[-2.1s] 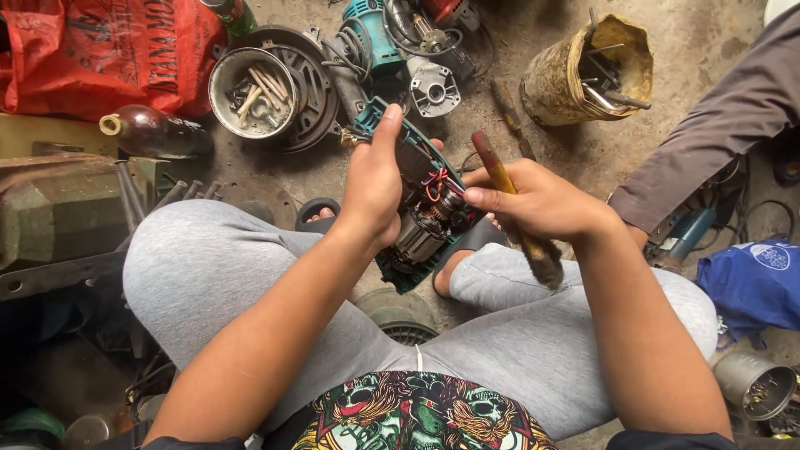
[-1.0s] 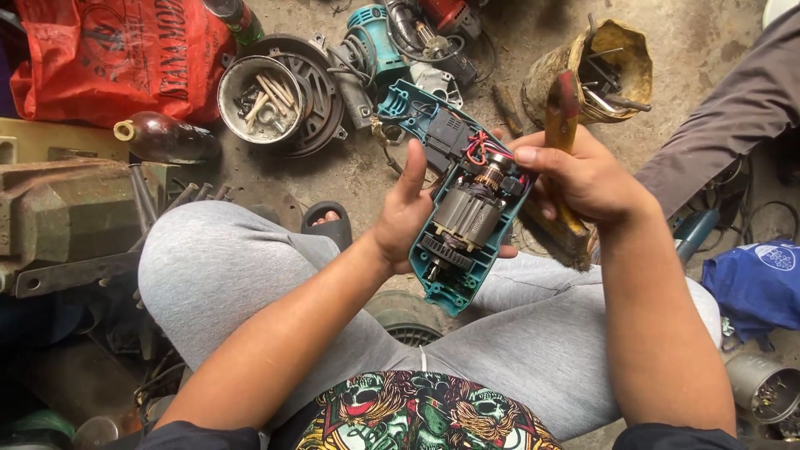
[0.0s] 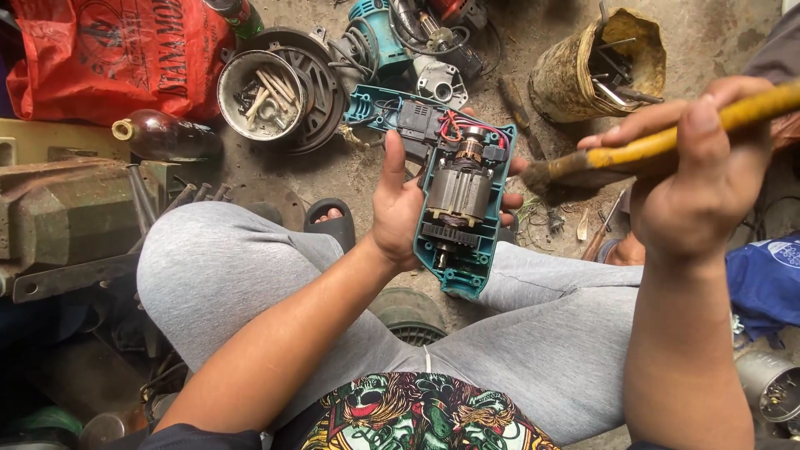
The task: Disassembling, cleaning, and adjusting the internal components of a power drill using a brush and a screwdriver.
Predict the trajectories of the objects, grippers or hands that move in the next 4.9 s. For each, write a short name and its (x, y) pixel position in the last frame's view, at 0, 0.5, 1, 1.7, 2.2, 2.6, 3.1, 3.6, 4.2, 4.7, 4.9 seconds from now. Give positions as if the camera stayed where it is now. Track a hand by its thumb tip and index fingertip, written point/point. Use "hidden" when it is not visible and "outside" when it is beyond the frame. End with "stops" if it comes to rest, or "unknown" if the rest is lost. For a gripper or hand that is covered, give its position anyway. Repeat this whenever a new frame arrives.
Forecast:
opened teal power drill: (452, 181) (451, 179) (451, 179) (463, 182) (464, 182) (461, 172) stops
yellow paintbrush with red tip: (656, 148) (622, 229) (637, 211) (649, 229) (641, 250) (556, 255) (567, 239) (559, 236) (542, 239) (555, 224) (534, 236)
left hand: (384, 135)/(500, 135) (410, 142)/(495, 142) (421, 150)/(462, 106) (444, 167)/(476, 116) (451, 172)/(470, 116) (455, 169)/(465, 124) (459, 172)/(461, 117) (462, 172)/(474, 133) (466, 174)/(477, 135) stops
right hand: (710, 104)/(707, 102) (593, 226)/(632, 196) (624, 208)/(669, 184) (605, 217)/(644, 200) (586, 229)/(625, 217) (503, 226)/(536, 224) (520, 205)/(549, 206) (513, 201)/(539, 205) (502, 219)/(522, 213) (514, 198)/(543, 193) (503, 227)/(520, 217)

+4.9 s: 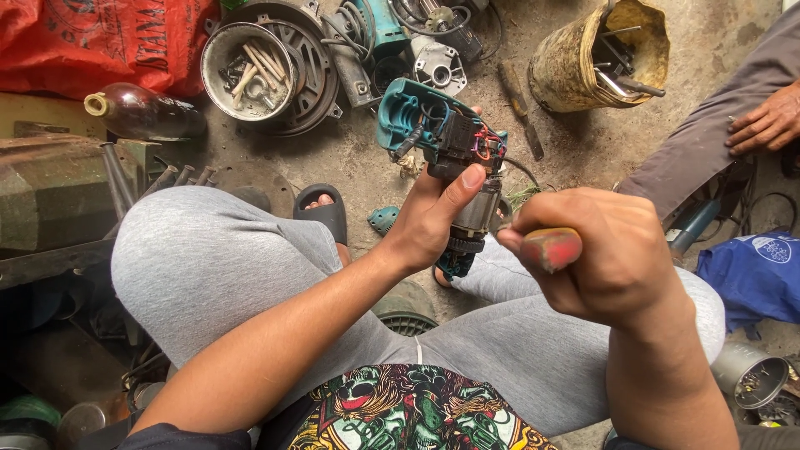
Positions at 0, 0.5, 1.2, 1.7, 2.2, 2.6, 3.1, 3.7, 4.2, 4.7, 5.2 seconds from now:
yellow paintbrush with red tip: (540, 241) (580, 218) (671, 160) (680, 120) (664, 171) (655, 190) (557, 227) (523, 235) (506, 247) (529, 220) (525, 224)
left hand: (473, 174)/(482, 128) (474, 175)/(480, 123) (445, 154)/(473, 107) (432, 148)/(490, 120) (442, 156)/(491, 128) (452, 159)/(481, 112) (470, 170)/(480, 122) (465, 166)/(481, 160) (467, 161)/(472, 195) stops
right hand: (507, 231)/(526, 222) (538, 196)/(574, 210) (748, 122)/(719, 121) (675, 141)/(733, 87) (610, 178)/(702, 145) (592, 189)/(669, 158) (499, 209)/(561, 193) (481, 212)/(526, 201) (475, 227)/(505, 214) (488, 213)/(523, 201) (487, 218)/(522, 203)

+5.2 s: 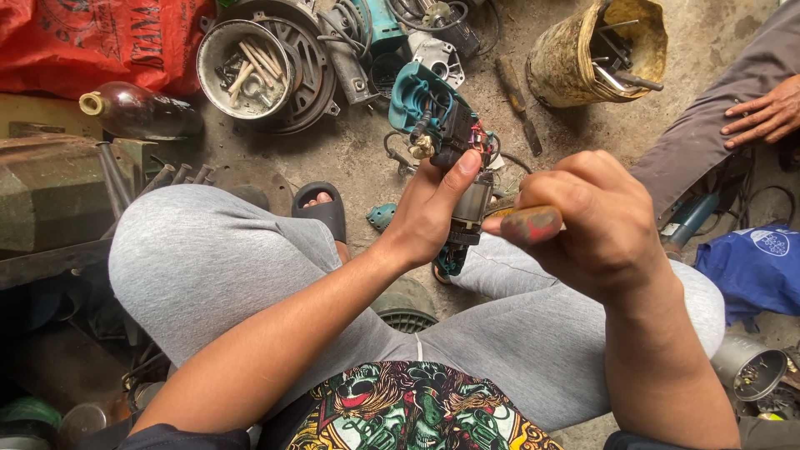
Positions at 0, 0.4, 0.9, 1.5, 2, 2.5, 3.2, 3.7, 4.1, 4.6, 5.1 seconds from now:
yellow paintbrush with red tip: (525, 220) (559, 188) (576, 195) (569, 190) (541, 202) (559, 204) (575, 202) (613, 220) (525, 236) (556, 224) (543, 237)
left hand: (467, 159)/(475, 190) (466, 159)/(477, 161) (459, 155)/(479, 159) (460, 154)/(479, 158) (466, 160)/(474, 181) (458, 156)/(484, 150) (460, 155)/(489, 126) (455, 150)/(485, 117) (458, 155)/(490, 146) (461, 156)/(488, 166) (461, 153)/(486, 168)
right hand: (487, 215)/(521, 199) (510, 179)/(567, 164) (520, 179)/(570, 177) (512, 184)/(568, 175) (501, 194)/(540, 183) (505, 206)/(545, 206) (522, 211)/(570, 203) (539, 200)/(601, 191) (497, 202)/(533, 203) (506, 208)/(548, 210) (504, 199)/(537, 213)

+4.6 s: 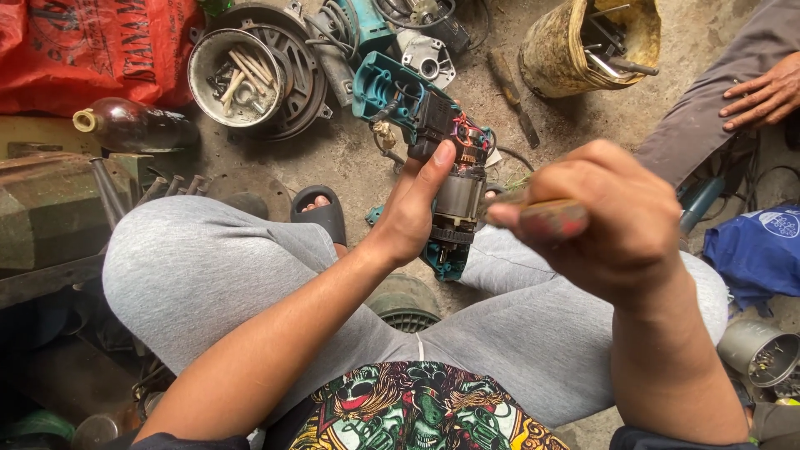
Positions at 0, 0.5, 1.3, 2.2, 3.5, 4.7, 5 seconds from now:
opened teal power drill: (451, 159) (451, 157) (450, 155) (450, 174) (449, 167) (457, 178) (455, 176)
yellow paintbrush with red tip: (540, 215) (527, 229) (565, 213) (655, 153) (519, 213) (595, 172) (529, 201)
left hand: (443, 153)/(475, 161) (443, 150)/(472, 163) (442, 150)/(471, 139) (424, 151)/(462, 106) (436, 153)/(471, 131) (432, 156)/(491, 152) (434, 154)/(473, 121)
right hand: (490, 202)/(531, 201) (487, 194)/(520, 206) (511, 178)/(552, 178) (552, 189)/(660, 121) (510, 212)/(517, 199) (512, 209)/(564, 162) (494, 212)/(524, 185)

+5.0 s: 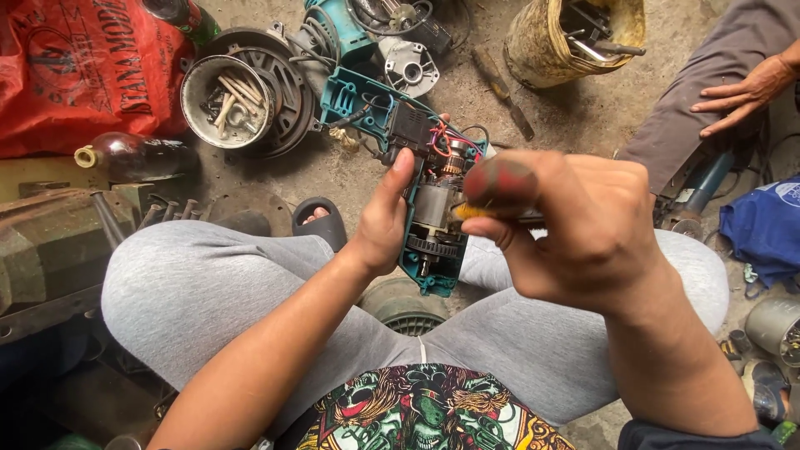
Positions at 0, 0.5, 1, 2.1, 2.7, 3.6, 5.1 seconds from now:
opened teal power drill: (431, 175) (429, 163) (423, 162) (418, 148) (435, 184) (430, 181) (429, 184)
yellow paintbrush with red tip: (494, 194) (465, 192) (442, 211) (460, 175) (623, 138) (607, 179) (559, 215)
left hand: (405, 156)/(445, 119) (415, 160)/(447, 203) (418, 157)/(434, 198) (417, 160)/(440, 160) (401, 154)/(471, 154) (390, 150)/(454, 121) (379, 141)/(465, 139)
right hand: (463, 207)/(485, 179) (454, 205)/(470, 169) (448, 194)/(450, 194) (450, 178)/(464, 155) (551, 159)/(643, 98) (524, 191)/(627, 145) (490, 227)/(539, 208)

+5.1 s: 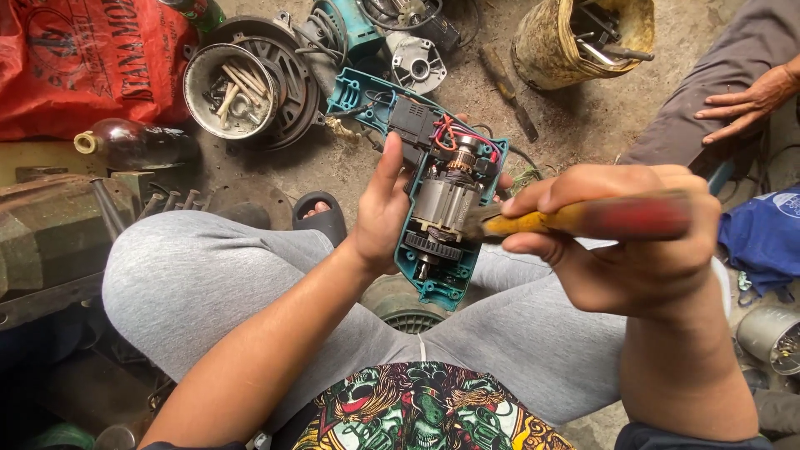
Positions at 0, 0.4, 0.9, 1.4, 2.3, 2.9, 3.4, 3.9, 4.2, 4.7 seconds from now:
opened teal power drill: (440, 183) (436, 183) (437, 182) (439, 182) (449, 190) (452, 195) (452, 196) (455, 199) (453, 196) (448, 191)
yellow paintbrush with red tip: (575, 220) (581, 208) (554, 211) (642, 157) (590, 199) (632, 206) (579, 209) (653, 174) (642, 203) (614, 220)
left hand: (391, 138)/(479, 139) (391, 134)/(484, 143) (388, 132)/(486, 143) (392, 137)/(481, 146) (414, 159)/(482, 136) (434, 174)/(481, 135) (436, 179)/(473, 138) (462, 204)/(488, 147) (455, 200)/(483, 143) (433, 177)/(467, 140)
right hand: (503, 229)/(555, 212) (510, 217)/(564, 199) (502, 227)/(541, 197) (537, 179)/(613, 144) (526, 218)/(573, 196) (551, 223)/(595, 194) (514, 222)/(574, 215) (552, 202)/(629, 156) (549, 213)/(637, 183) (517, 236)/(573, 206)

